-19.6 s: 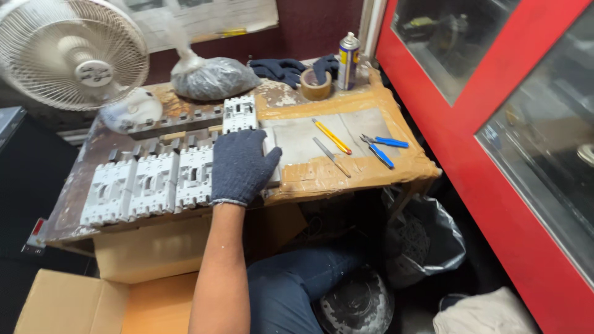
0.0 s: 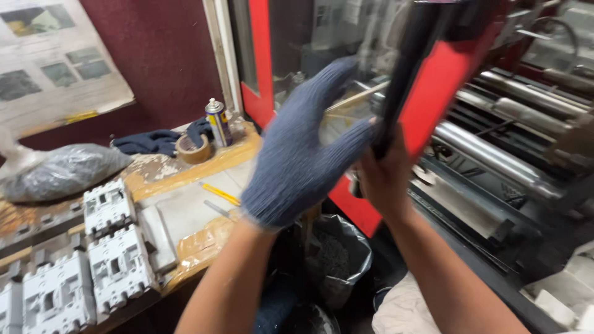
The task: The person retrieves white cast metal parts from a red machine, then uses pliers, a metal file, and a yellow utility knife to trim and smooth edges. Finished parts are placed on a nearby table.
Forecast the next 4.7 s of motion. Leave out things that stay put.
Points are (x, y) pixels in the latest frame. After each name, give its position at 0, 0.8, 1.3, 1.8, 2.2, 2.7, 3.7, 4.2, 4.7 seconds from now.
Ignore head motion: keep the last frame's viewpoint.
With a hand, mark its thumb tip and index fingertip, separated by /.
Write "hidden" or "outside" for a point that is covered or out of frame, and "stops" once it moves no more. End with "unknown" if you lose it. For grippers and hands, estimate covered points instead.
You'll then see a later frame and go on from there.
red sliding machine door with window and black handle: (371, 102) (302, 83) (297, 85) (296, 78) (294, 67) (379, 101) (400, 187) stops
white molded housing part: hidden hidden hidden hidden (463, 143) (362, 313) (336, 322) (280, 306) (283, 310)
blue-handled cutting pliers: hidden (263, 187) (263, 187) (263, 187) (263, 187) (263, 187) (263, 187) (268, 188) (315, 304)
left hand: (356, 130)/(327, 75) (334, 105)/(324, 103) (332, 112)/(320, 109) (330, 109)/(319, 109) (335, 104)/(324, 109) (437, 183)/(421, 159) outside/(316, 292) (273, 297)/(268, 271) (253, 296)/(272, 271)
right hand: (365, 147)/(372, 132) (481, 48)/(497, 26) unknown

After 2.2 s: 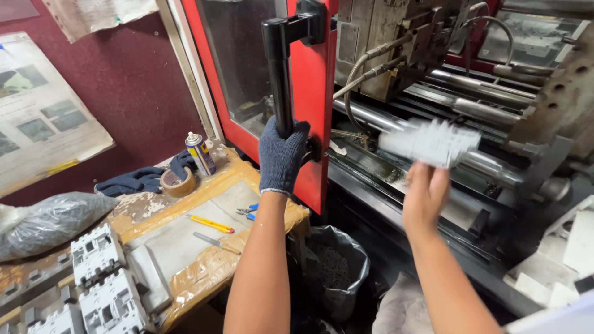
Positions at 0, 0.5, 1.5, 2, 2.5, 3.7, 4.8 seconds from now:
red sliding machine door with window and black handle: (265, 93) (341, 122) (353, 228) stops
white molded housing part: (429, 145) (366, 321) outside (282, 326) (284, 331) outside outside
blue-handled cutting pliers: (248, 212) (248, 212) (248, 212) (256, 210) (314, 319) outside (354, 303)
left hand: (305, 125)/(296, 130) (405, 188)/(389, 166) outside/(314, 307) (273, 319)/(266, 293) (253, 321)/(269, 293) (283, 332)/(284, 300) (335, 330)/(348, 323)
right hand: (422, 158)/(416, 155) (370, 329)/(368, 316) outside/(351, 327) (260, 216)/(258, 196) (331, 326)/(320, 305) outside/(331, 333) (362, 318)/(355, 301)

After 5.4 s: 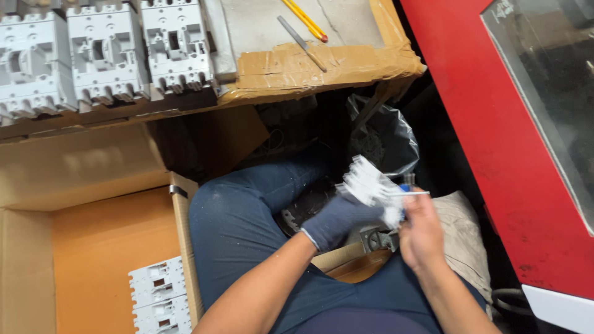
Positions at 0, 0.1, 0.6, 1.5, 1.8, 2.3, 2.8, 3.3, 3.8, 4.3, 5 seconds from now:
white molded housing part: (373, 190) (349, 182) (341, 182) (341, 181) (338, 172) (349, 162) (338, 158) (288, 47) (285, 53) (283, 53) (353, 132)
blue-handled cutting pliers: (407, 188) (386, 207) (378, 218) (403, 196) (413, 193) (356, 30) (350, 23) stops
flat metal file: (302, 44) (302, 44) (302, 44) (302, 44) (302, 44) (302, 44) (319, 43) (360, 115) (302, 99) (298, 82) (393, 113)
left hand: (378, 209)/(385, 192) (353, 185)/(367, 173) (341, 174)/(352, 159) (341, 175)/(348, 154) (339, 165)/(333, 138) (355, 174)/(346, 149) (343, 168)/(337, 147) (302, 47)/(301, 27) (295, 63)/(296, 41) (293, 62)/(293, 42) (347, 131)/(344, 110)
right hand: (405, 198)/(402, 190) (381, 214)/(383, 197) (370, 232)/(380, 205) (402, 198)/(393, 195) (411, 184)/(407, 181) (353, 34)/(366, 15) (338, 65)/(334, 52) (358, 122)/(344, 126) (303, 106)/(296, 120) (296, 86)/(290, 101) (378, 126)/(369, 131)

